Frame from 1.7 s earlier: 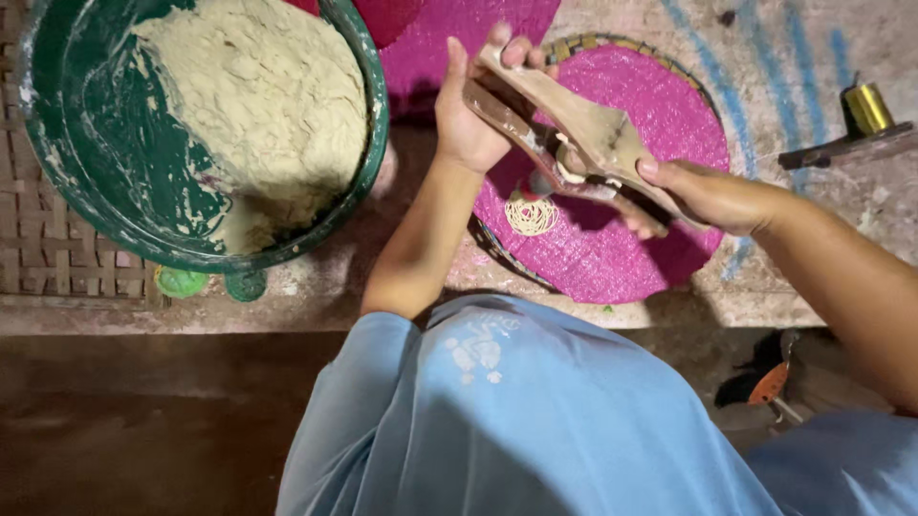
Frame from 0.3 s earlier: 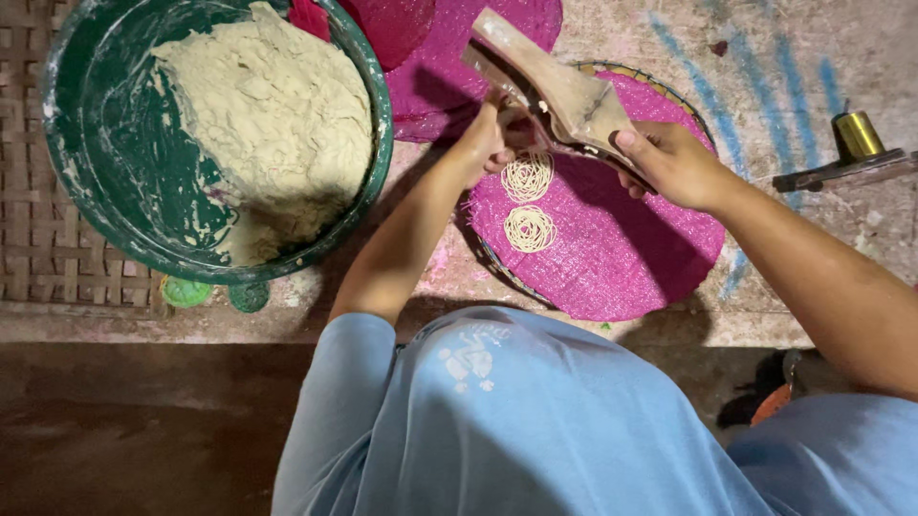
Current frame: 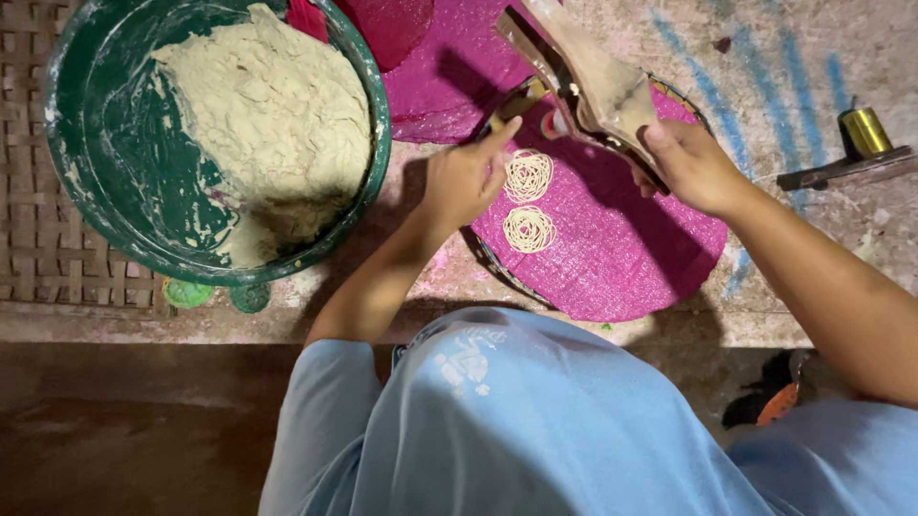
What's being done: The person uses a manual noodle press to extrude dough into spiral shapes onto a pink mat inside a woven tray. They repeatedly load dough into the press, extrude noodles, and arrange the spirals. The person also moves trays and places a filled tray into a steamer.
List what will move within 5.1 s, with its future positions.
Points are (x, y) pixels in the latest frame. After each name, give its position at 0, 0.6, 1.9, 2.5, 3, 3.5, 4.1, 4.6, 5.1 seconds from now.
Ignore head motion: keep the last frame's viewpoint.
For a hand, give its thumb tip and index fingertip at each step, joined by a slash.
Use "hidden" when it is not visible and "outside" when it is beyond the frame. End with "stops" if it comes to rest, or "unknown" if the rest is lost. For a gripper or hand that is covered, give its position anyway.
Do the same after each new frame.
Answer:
wooden noodle press: (591, 93) (584, 87) (637, 34) (510, 267) (385, 328) (180, 163) (122, 154) (111, 160) (173, 149)
flat wooden dough spatula: hidden (263, 214) (263, 214) (263, 214) (263, 214) (263, 214) (286, 203) (302, 194) (240, 206)
left hand: (498, 121)/(500, 80) outside/(504, 16) (577, 42)/(570, 35) (563, 266)/(589, 234) (314, 305)/(337, 278) (222, 210)/(222, 201) (162, 168)/(118, 144) (153, 170)/(113, 146) (198, 158)/(140, 110)
right hand: (648, 126)/(635, 166) (638, 109)/(641, 148) (683, 71)/(679, 107) (646, 316)/(697, 188) (510, 368)/(531, 329) (294, 100)/(258, 62) (259, 173)/(266, 167) (352, 209)/(362, 205) (307, 219)/(293, 203)

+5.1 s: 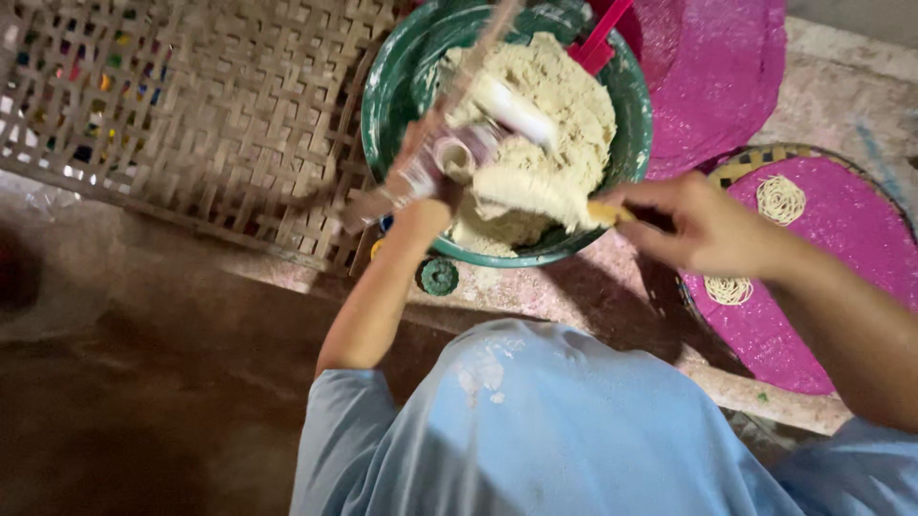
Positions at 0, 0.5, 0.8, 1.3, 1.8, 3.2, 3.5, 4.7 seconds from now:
wooden noodle press: (459, 140) (516, 162) (515, 152) (498, 144) (511, 128) (518, 97) (430, 82) (839, 403)
flat wooden dough spatula: (567, 204) (553, 191) (549, 177) (564, 153) (538, 159) (593, 134) (624, 153) (556, 169)
left hand: (474, 153)/(450, 103) (524, 197)/(521, 163) (519, 179)/(527, 144) (513, 169)/(512, 151) (526, 166)/(527, 109) (507, 118)/(501, 48) (447, 106)/(407, 63) (794, 403)/(792, 378)
right hand: (612, 228)/(588, 212) (590, 195)/(583, 188) (600, 182)/(593, 169) (627, 159)/(613, 152) (586, 166)/(578, 155) (613, 157)/(606, 124) (637, 190)/(618, 153) outside

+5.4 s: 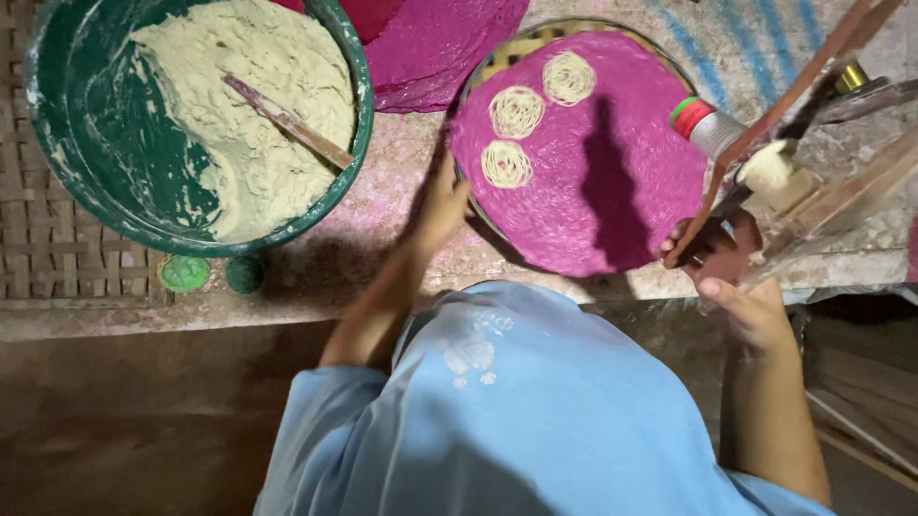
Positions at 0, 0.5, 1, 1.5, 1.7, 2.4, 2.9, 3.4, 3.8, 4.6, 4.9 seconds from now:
wooden noodle press: (782, 179) (567, 174) (539, 147) (534, 140) (549, 138) (570, 112) (596, 128) (600, 107) (601, 103) (644, 92) (660, 108)
left hand: (473, 176)/(454, 131) (450, 71)/(512, 33) (428, 64)/(454, 55) (429, 50)/(453, 46) (438, 56)/(467, 52) (483, 179)/(487, 136) (486, 32)/(540, 22) (503, 22)/(524, 30) (506, 12)/(532, 18) (547, 120)/(566, 99) outside/(595, 19)
right hand: (702, 284)/(711, 204) (651, 218)/(597, 240) (604, 183)/(595, 234) (594, 174)/(589, 231) (611, 174)/(613, 227) (626, 159)/(605, 183) (661, 159)/(638, 217) (655, 138)/(662, 191) (656, 132)/(667, 184) (696, 133)/(667, 176) (712, 143)/(697, 198)

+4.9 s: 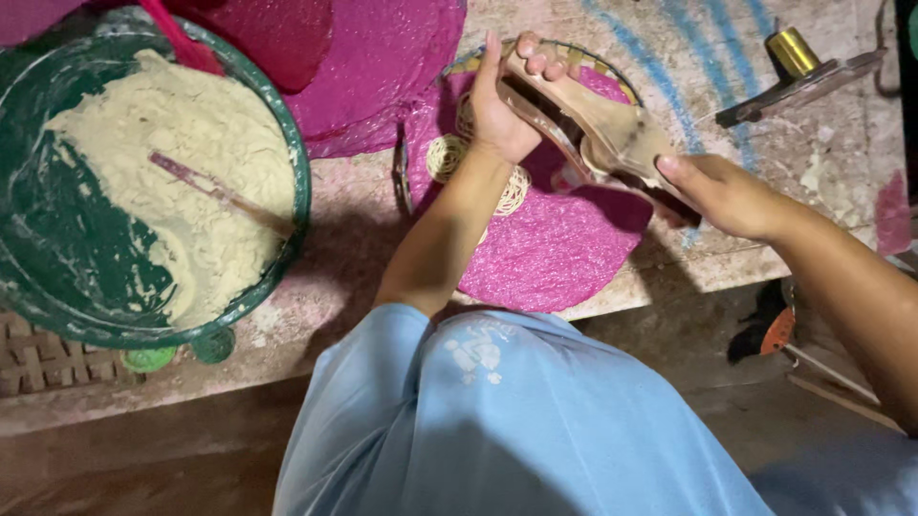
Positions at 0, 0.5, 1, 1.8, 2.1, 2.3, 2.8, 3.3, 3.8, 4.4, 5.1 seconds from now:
wooden noodle press: (602, 132) (601, 114) (607, 102) (643, 106) (638, 76) (632, 90) (640, 82) (660, 55) (715, 30) (451, 456) (172, 254)
flat wooden dough spatula: (222, 193) (222, 193) (222, 193) (222, 193) (222, 193) (222, 193) (222, 193) (222, 193) (222, 193) (222, 193) (233, 167)
left hand: (482, 30)/(522, 50) (490, 16)/(521, 47) (499, 7)/(534, 25) (548, 41)/(581, 30) outside/(563, 5) outside/(561, 15) outside/(569, 6) (600, 5)/(631, 55) (593, 95)/(628, 42) (475, 404)/(494, 372) (198, 296)/(223, 289)
right hand: (660, 160)/(655, 211) (656, 142)/(664, 182) (663, 134)/(671, 170) (702, 141)/(683, 192) (694, 107)/(692, 138) (688, 110)/(690, 152) (697, 99)/(700, 147) (716, 86)/(711, 115) (733, 102)/(738, 110) (548, 451)/(549, 394) (192, 160)/(114, 147)

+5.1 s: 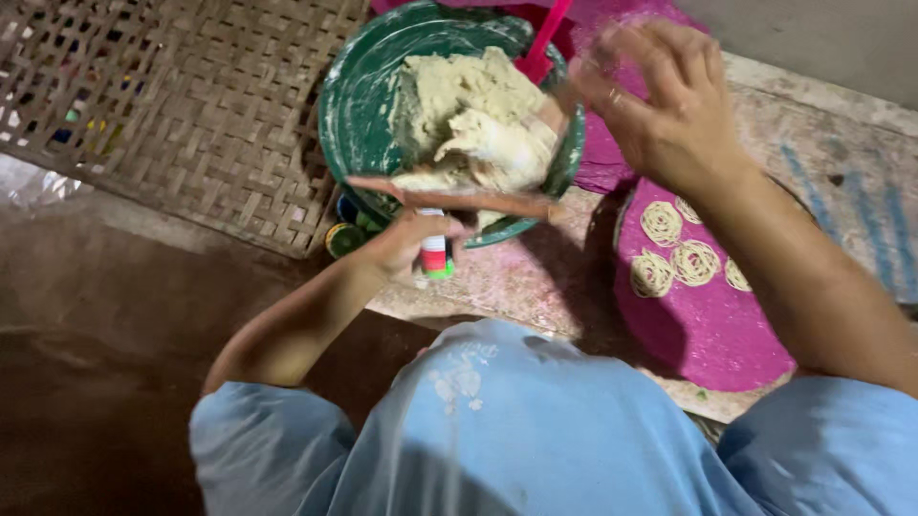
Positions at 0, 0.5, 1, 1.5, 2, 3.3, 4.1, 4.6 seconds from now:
wooden noodle press: (456, 183) (372, 142) (378, 149) (419, 147) (452, 145) (419, 88) (391, 70) (428, 76)
flat wooden dough spatula: (513, 152) (518, 143) (497, 226) (507, 181) (496, 158) (469, 153) (475, 100) (472, 114)
left hand: (451, 222)/(465, 228) (401, 161)/(388, 142) (405, 160)/(386, 133) (429, 173)/(429, 137) (453, 178)/(460, 159) (434, 110)/(414, 50) (405, 121)/(410, 105) (441, 130)/(445, 130)
right hand: (604, 124)/(598, 91) (553, 152)/(536, 146) (533, 239)/(507, 230) (551, 196)/(534, 181) (561, 177)/(555, 166) (483, 170)/(474, 141) (491, 115)/(485, 90) (479, 119)/(475, 103)

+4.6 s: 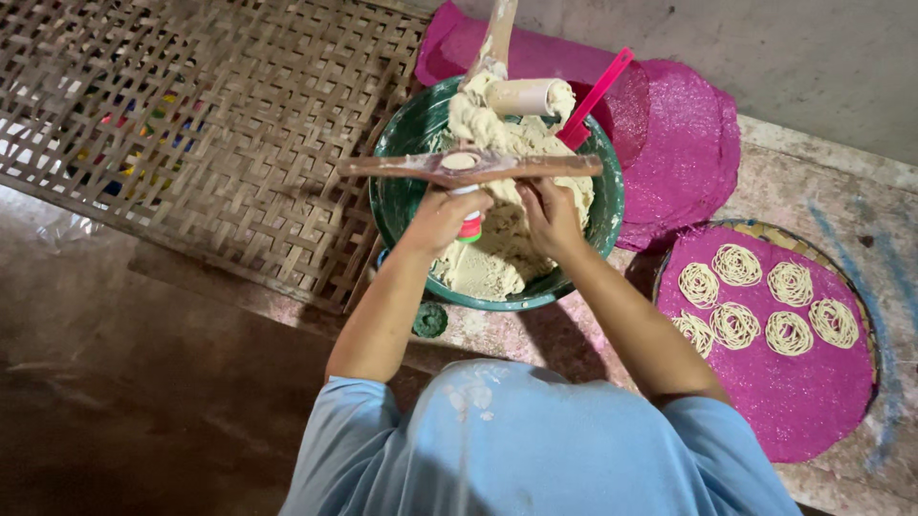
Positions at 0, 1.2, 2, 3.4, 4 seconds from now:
wooden noodle press: (473, 146) (398, 162) (705, 394) (790, 385) (783, 366)
flat wooden dough spatula: (516, 183) (508, 224) (499, 260) stops
left hand: (484, 197)/(487, 195) (400, 215)/(408, 188) (651, 391)/(679, 359) (726, 281)/(741, 295) (721, 266)/(759, 279)
right hand: (522, 187)/(518, 172) (535, 235)/(523, 211) (792, 458)/(877, 467) (841, 438)/(821, 478) (836, 428)/(816, 459)

